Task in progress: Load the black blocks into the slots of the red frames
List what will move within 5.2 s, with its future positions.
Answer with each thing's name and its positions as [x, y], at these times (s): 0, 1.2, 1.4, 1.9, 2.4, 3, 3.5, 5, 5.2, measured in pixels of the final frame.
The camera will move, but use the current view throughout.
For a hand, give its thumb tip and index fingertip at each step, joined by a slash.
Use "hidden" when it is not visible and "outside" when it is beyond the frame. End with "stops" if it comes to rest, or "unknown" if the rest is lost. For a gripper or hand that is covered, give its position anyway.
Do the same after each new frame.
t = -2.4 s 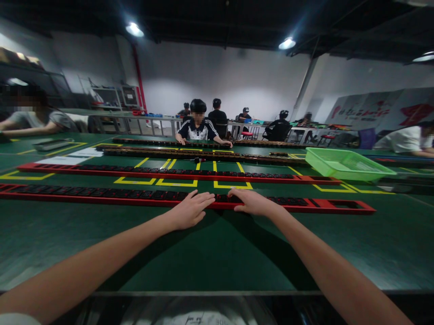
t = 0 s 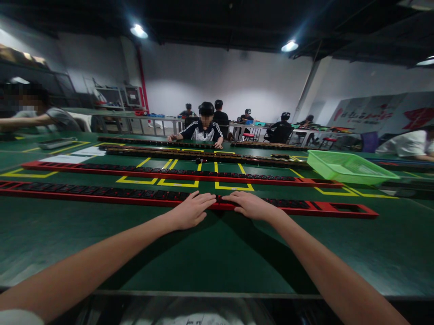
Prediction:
left hand: [204, 214]/[218, 202] [204, 214]/[218, 202] [205, 214]/[218, 202] [204, 214]/[218, 201] [227, 203]/[230, 196] [231, 207]/[232, 196] stops
right hand: [235, 209]/[221, 197] [234, 208]/[225, 200] [234, 208]/[225, 200] [243, 212]/[234, 193] [257, 212]/[249, 197] stops

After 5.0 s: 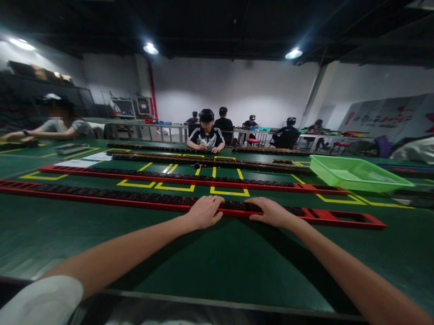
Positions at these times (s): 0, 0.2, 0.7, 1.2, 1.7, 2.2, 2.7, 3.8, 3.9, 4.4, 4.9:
right hand: [250, 217]/[244, 202] [249, 217]/[244, 202] [250, 217]/[244, 202] [250, 216]/[243, 203] [250, 217]/[244, 206] [250, 216]/[242, 203] [250, 217]/[241, 204] [248, 218]/[239, 203] [247, 218]/[236, 203] [244, 216]/[232, 202] [244, 216]/[232, 202]

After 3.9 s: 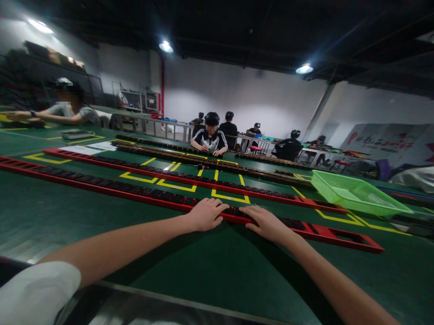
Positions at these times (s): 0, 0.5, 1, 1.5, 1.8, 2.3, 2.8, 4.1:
right hand: [246, 225]/[237, 209] [244, 223]/[233, 207] [244, 223]/[233, 207] [245, 222]/[233, 207] [245, 223]/[234, 208] [249, 224]/[240, 209] [255, 222]/[246, 208] [255, 220]/[248, 213]

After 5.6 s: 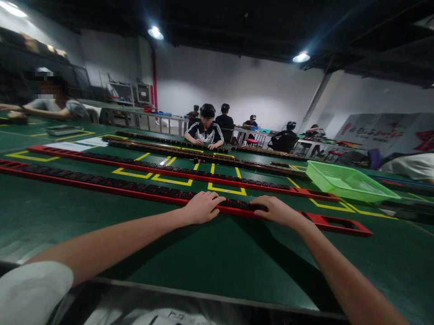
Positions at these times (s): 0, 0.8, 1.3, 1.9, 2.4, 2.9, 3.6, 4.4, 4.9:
left hand: [220, 210]/[226, 198] [221, 215]/[209, 201] [204, 212]/[194, 199] [203, 211]/[196, 201] stops
right hand: [255, 212]/[249, 204] [265, 221]/[259, 207] [248, 220]/[244, 205] [255, 209]/[243, 210] [254, 209]/[243, 211] [254, 210]/[243, 211] [253, 211]/[243, 211] [263, 210]/[254, 213] [263, 209]/[254, 214]

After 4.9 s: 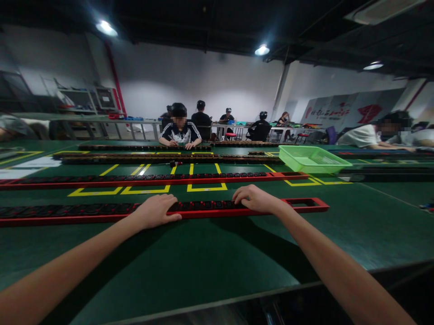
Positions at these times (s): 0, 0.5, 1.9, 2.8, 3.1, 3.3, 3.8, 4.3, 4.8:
right hand: [242, 200]/[234, 207] [241, 200]/[235, 207] [251, 198]/[246, 206] [252, 199]/[251, 204] [246, 200]/[251, 203] [243, 198]/[253, 203] [242, 200]/[255, 203] stops

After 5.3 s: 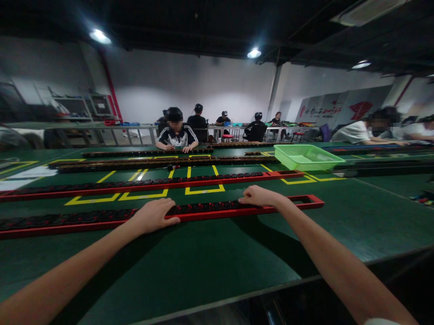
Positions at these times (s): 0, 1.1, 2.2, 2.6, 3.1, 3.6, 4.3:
right hand: [238, 201]/[251, 203] [246, 200]/[262, 203] [249, 202]/[263, 204] [248, 201]/[263, 204] [247, 201]/[262, 203] [247, 202]/[260, 203] [247, 201]/[259, 201]

